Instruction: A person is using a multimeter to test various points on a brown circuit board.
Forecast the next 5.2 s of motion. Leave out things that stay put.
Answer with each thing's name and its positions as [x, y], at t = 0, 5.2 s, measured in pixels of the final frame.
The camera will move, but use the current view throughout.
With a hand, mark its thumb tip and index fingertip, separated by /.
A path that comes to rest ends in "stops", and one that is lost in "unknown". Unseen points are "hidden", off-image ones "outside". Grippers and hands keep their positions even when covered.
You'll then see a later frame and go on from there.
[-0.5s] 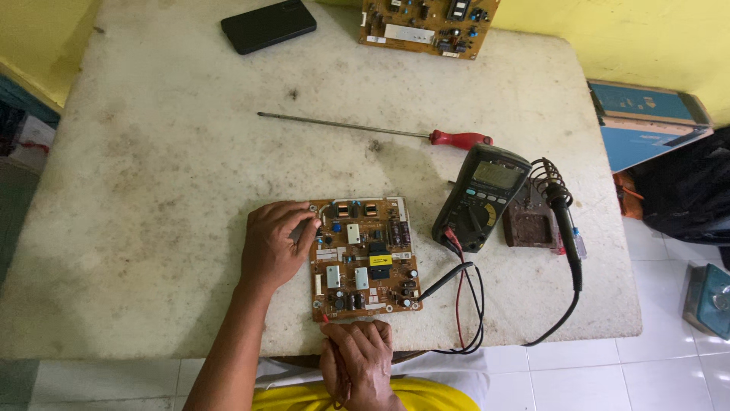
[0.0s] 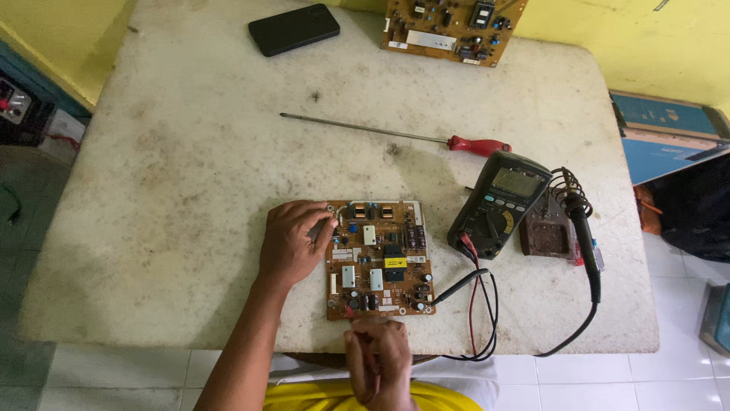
red multimeter test probe: [352, 323] [319, 265]
left hand: [332, 221]/[331, 219] [337, 264]/[332, 261]
right hand: [351, 336]/[352, 327] [452, 381]/[472, 365]

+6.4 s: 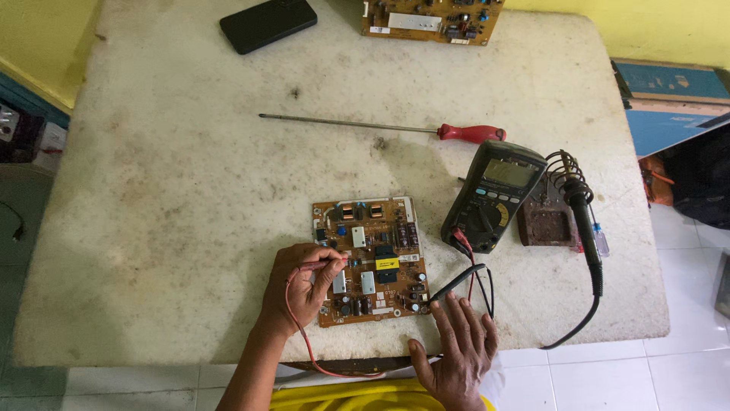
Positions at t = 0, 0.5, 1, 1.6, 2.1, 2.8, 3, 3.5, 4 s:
right hand: [413, 340]/[434, 306] [414, 340]/[434, 306] [411, 332]/[442, 290] stops

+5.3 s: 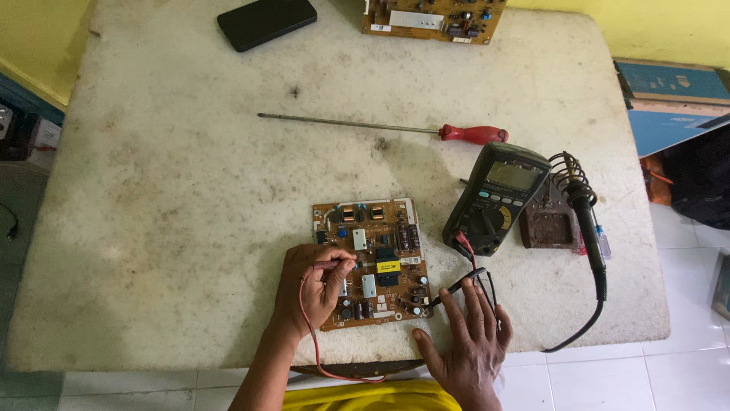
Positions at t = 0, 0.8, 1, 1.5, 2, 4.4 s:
right hand: [417, 329]/[442, 293] [417, 328]/[442, 293] [418, 328]/[442, 293] [418, 329]/[442, 293] [418, 329]/[442, 294] [436, 320]/[462, 286]

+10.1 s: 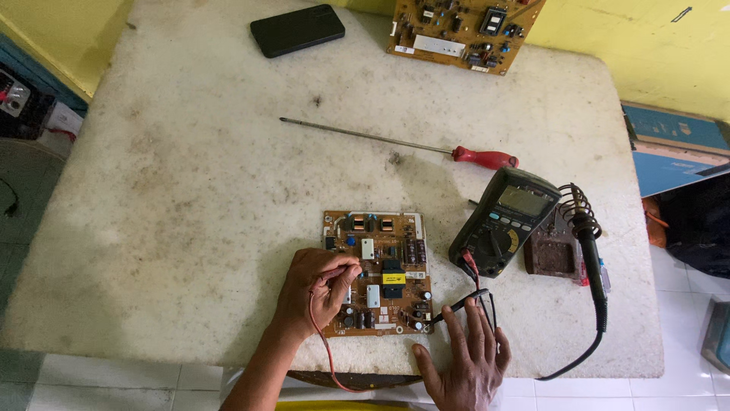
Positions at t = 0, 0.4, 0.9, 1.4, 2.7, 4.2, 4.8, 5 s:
red multimeter test probe: [335, 272] [336, 272] [335, 271] [336, 271] [335, 271] [336, 272] [319, 260] [319, 260]
left hand: [356, 270]/[358, 270] [357, 270]/[358, 270] [358, 269]/[357, 273] [356, 270]/[358, 270] [357, 269]/[359, 271] [357, 271]/[358, 271] [334, 253]/[335, 247] [336, 254]/[338, 248]

